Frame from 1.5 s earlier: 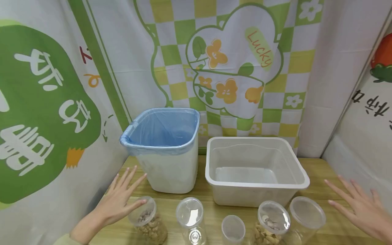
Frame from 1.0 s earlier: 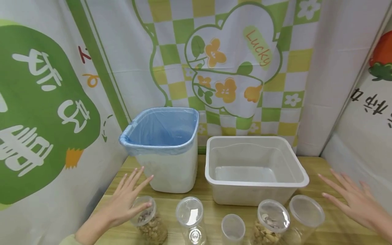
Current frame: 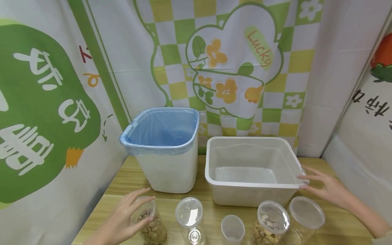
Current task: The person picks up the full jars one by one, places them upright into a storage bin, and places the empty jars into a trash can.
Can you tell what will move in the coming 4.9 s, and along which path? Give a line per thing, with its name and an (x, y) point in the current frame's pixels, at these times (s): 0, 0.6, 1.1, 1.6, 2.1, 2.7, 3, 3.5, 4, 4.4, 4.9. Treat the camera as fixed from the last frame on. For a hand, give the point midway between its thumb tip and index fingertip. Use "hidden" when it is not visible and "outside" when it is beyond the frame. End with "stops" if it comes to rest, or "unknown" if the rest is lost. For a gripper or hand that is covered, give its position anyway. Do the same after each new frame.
slim clear jar of nuts: (151, 223) (151, 223) (150, 222) (150, 219) (148, 194) (155, 178) (160, 172) (182, 163) (205, 153) (218, 148) (226, 157)
left hand: (151, 205) (149, 205) (150, 206) (148, 201) (145, 179) (150, 161) (157, 155) (181, 142) (206, 131) (222, 129) (231, 140)

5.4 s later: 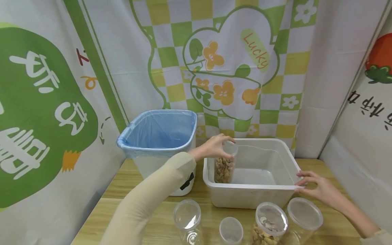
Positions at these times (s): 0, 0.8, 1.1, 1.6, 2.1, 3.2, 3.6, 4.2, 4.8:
left hand: (229, 150) (222, 163) (223, 163) (222, 155) (225, 157) (254, 203) (264, 209) (268, 219) (270, 222)

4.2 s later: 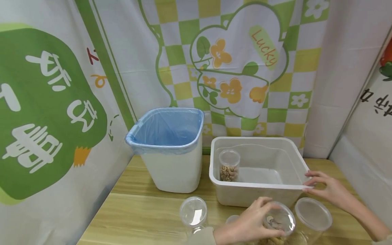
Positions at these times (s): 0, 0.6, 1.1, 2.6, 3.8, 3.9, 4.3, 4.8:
wide clear jar of nuts: (276, 227) (277, 225) (275, 221) (273, 186) (261, 156) (260, 157) (258, 163) (258, 167)
left hand: (275, 218) (277, 221) (275, 213) (275, 157) (262, 135) (262, 138) (260, 146) (259, 152)

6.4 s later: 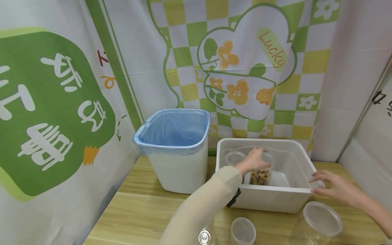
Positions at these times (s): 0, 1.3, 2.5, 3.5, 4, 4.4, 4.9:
large empty clear jar: (317, 227) (317, 227) (317, 227) (316, 226) (315, 222) (311, 216) (305, 207)
left hand: (263, 157) (234, 153) (169, 147) (157, 148) stops
right hand: (303, 185) (300, 191) (305, 209) (304, 216) (306, 212) (306, 203) (307, 194)

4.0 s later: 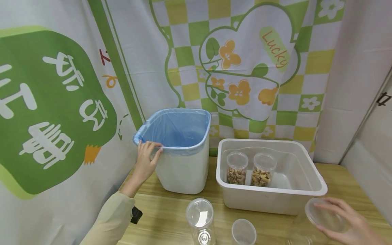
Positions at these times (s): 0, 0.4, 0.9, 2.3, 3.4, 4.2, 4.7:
large empty clear jar: (317, 225) (314, 219) (307, 209) (268, 150) (217, 111) (196, 123) (190, 132)
right hand: (308, 214) (308, 206) (309, 196) (275, 131) (224, 93) (198, 106) (190, 117)

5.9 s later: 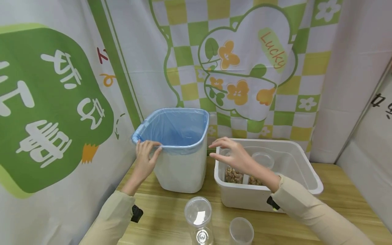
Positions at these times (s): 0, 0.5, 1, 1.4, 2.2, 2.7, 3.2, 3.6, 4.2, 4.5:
small empty frosted jar: (241, 233) (241, 233) (241, 233) (241, 233) (241, 233) (241, 232) (240, 227) (241, 212) (239, 188) (235, 178)
right hand: (204, 151) (212, 172) (221, 197) (228, 212) (233, 229) (234, 232) (232, 224) (236, 203) (238, 178) (236, 164)

